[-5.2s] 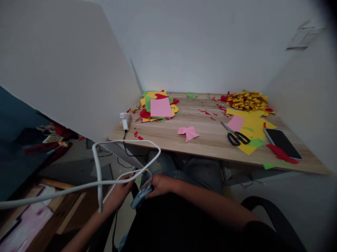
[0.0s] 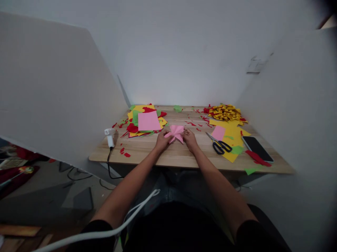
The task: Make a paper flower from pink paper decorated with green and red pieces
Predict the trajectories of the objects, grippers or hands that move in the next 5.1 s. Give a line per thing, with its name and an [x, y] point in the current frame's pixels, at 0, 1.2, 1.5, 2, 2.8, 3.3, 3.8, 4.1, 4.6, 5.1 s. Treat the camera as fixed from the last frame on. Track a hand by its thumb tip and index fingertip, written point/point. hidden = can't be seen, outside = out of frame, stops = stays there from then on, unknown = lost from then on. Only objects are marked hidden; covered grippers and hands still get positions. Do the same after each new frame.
folded pink paper: [176, 133] [179, 131] [177, 134] [176, 134] [178, 142] stops
right hand: [180, 133]/[179, 129] [182, 133]/[181, 133] [178, 136]/[178, 135] [180, 137]/[178, 133] [180, 139]/[179, 130] [179, 139]/[178, 132] [180, 139]/[178, 136] [180, 139]/[178, 137] [180, 140]/[177, 137] [180, 139]/[178, 135]

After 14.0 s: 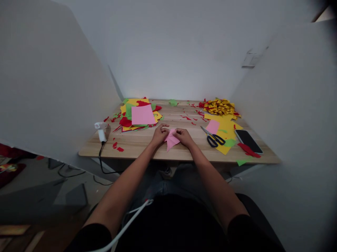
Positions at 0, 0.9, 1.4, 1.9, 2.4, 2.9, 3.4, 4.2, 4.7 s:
left hand: [170, 132]/[168, 127] [171, 134]/[169, 128] [172, 134]/[169, 130] [171, 133]/[170, 131] [168, 134]/[171, 132] [172, 135]/[172, 133] [174, 136]/[174, 135] [172, 134]/[172, 132] [174, 136]/[172, 133]

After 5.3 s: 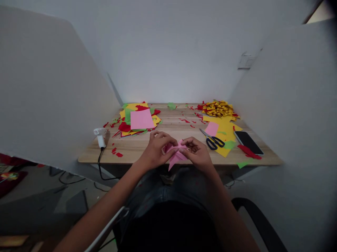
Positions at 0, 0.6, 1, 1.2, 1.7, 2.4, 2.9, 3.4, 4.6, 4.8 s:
folded pink paper: [176, 155] [178, 156] [175, 155] [178, 156] [181, 154] [178, 157] [180, 158] [183, 160] [183, 166] [179, 160]
left hand: [176, 149]/[176, 147] [174, 146]/[174, 147] [177, 145]/[176, 145] [176, 146]/[175, 141] [177, 151]/[179, 148] [182, 156]/[178, 151] [177, 150]/[177, 151] [182, 153]/[181, 152] [180, 155]/[180, 144] [179, 155]/[178, 148]
right hand: [179, 150]/[182, 147] [178, 149]/[185, 146] [177, 151]/[178, 154] [179, 149]/[181, 154] [183, 149]/[182, 153] [184, 151]/[179, 158] [182, 156]/[183, 160] [187, 160]/[191, 157] [187, 156]/[189, 150] [187, 156]/[191, 157]

